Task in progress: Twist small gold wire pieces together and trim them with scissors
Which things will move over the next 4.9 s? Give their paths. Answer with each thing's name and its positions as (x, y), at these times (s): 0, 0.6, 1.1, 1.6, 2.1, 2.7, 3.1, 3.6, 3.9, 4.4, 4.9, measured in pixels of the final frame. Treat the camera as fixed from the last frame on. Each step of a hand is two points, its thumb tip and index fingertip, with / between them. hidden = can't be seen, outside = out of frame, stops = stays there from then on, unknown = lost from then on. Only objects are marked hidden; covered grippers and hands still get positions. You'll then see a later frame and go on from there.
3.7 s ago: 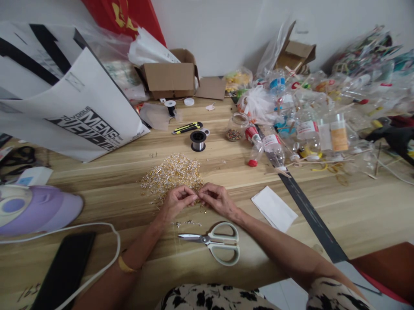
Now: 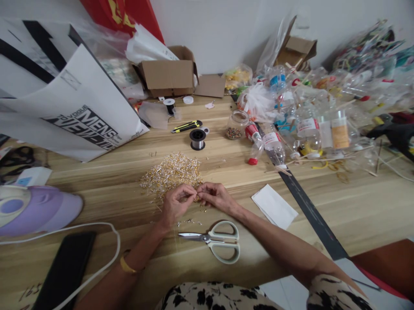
left hand: (196, 195)/(196, 197) (196, 195)/(196, 199) (196, 195)/(196, 198) (197, 195)/(196, 198) (197, 194)/(195, 197) (193, 190)/(193, 191) (193, 188)/(190, 191) (195, 190)/(194, 193) (194, 190)/(193, 193) (197, 196)/(194, 196) (196, 199)/(197, 200)
right hand: (197, 195)/(197, 196) (196, 196)/(198, 199) (198, 194)/(200, 194) (197, 196)/(198, 198) (198, 194)/(199, 196) (198, 193)/(200, 198) (201, 195)/(201, 199) (200, 195)/(199, 197) (200, 195)/(199, 197) (200, 200)/(197, 199) (200, 204)/(196, 203)

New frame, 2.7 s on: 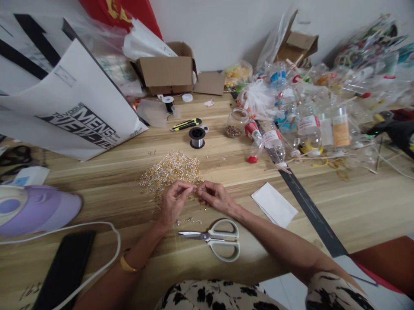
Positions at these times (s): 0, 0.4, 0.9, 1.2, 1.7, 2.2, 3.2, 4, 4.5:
left hand: (193, 189)/(192, 189) (192, 187)/(189, 189) (194, 189)/(193, 192) (194, 189)/(193, 192) (196, 195)/(193, 195) (196, 198)/(197, 199) (194, 199)/(198, 197) (196, 199)/(195, 200) (196, 199)/(196, 202)
right hand: (198, 192)/(200, 196) (200, 193)/(201, 198) (199, 193)/(199, 196) (199, 194)/(198, 196) (200, 199)/(196, 198) stops

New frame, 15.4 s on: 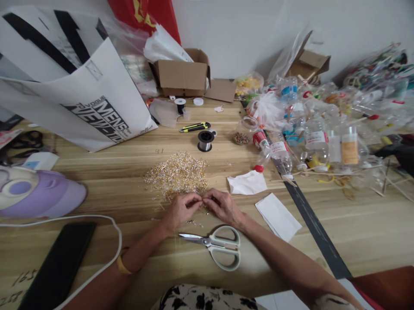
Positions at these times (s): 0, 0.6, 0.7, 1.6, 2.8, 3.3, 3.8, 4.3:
left hand: (201, 203)/(203, 205) (200, 202)/(203, 205) (200, 201)/(203, 205) (200, 204)/(205, 203) (202, 197)/(199, 198) stops

